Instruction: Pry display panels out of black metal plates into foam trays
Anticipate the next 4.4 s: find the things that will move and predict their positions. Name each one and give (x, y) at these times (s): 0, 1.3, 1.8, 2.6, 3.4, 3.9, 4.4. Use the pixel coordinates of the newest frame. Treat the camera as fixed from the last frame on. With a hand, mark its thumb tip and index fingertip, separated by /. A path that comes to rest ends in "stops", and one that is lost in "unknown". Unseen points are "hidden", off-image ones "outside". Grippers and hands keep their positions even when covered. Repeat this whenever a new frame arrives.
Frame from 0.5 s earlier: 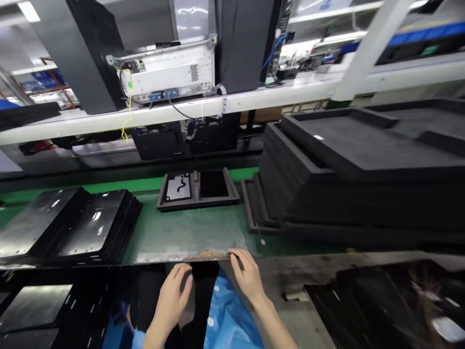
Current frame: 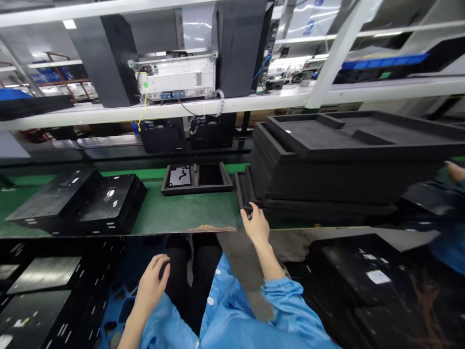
metal pry tool: hidden (246, 199) (247, 202) (245, 201) (248, 200) (248, 202) (247, 209)
black metal plate with torn labels: (108, 198) (108, 198) (108, 198) (112, 200) (120, 199) (152, 210) (202, 213)
left hand: (168, 266)/(171, 262) (129, 200)/(121, 194) (129, 200)/(122, 194) (129, 202)/(123, 194) (124, 213)/(128, 201) (137, 223)/(150, 217) (192, 230)/(200, 224)
right hand: (245, 211)/(252, 204) (241, 211)/(244, 205) (241, 210)/(242, 204) (243, 211)/(243, 204) (244, 212)/(246, 207) (242, 212)/(246, 207) (254, 222)/(252, 219)

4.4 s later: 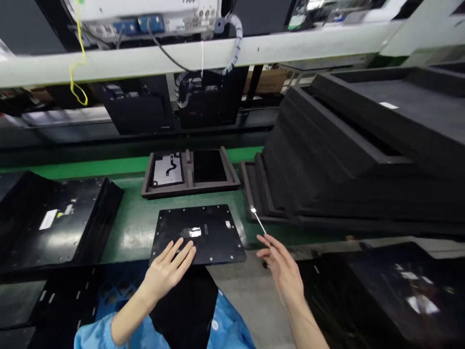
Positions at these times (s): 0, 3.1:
metal pry tool: (259, 222) (234, 275)
left hand: (184, 260)/(195, 250) (216, 240)/(210, 211)
right hand: (273, 246)/(267, 235) (233, 286)/(230, 300)

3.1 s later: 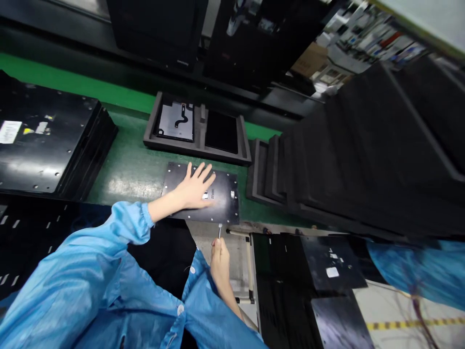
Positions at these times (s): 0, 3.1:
left hand: (214, 203)/(214, 176) (205, 224)/(212, 203)

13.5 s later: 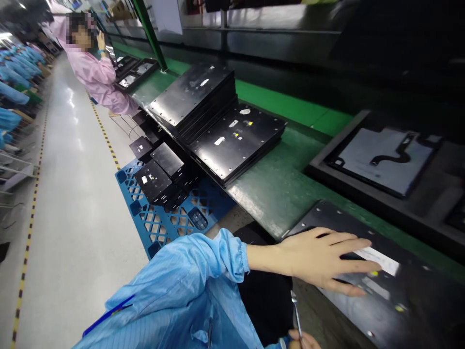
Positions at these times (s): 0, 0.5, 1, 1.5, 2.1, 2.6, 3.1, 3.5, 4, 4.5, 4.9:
metal pry tool: hidden (339, 339) outside outside (309, 317) (295, 299) (283, 284) (291, 295) (336, 344) outside outside
black metal plate with white label and yellow sticker: (372, 276) (367, 279) (355, 264) (357, 268) (371, 279) (371, 279) (371, 279) (371, 279) (357, 267) stops
left hand: (372, 288)/(385, 264) (388, 274)/(403, 250) (444, 286)/(448, 263) (441, 287)/(445, 263) (248, 213)/(252, 204) (171, 190)/(158, 175) (174, 191)/(163, 177) (319, 254)/(317, 244) (416, 291)/(427, 255) (436, 297)/(449, 261) (436, 297)/(449, 261)

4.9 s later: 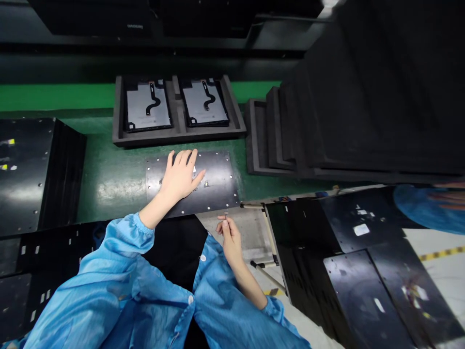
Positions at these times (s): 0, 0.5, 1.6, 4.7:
metal pry tool: (225, 218) (226, 215) hidden outside
black metal plate with white label and yellow sticker: (192, 182) (192, 183) (193, 178) (180, 182)
left hand: (204, 171)/(198, 151) (204, 172)/(198, 153) (214, 189)/(214, 174) (196, 204)/(208, 189)
right hand: (225, 221)/(218, 220) (225, 223)/(218, 223) (233, 218)/(233, 222) outside

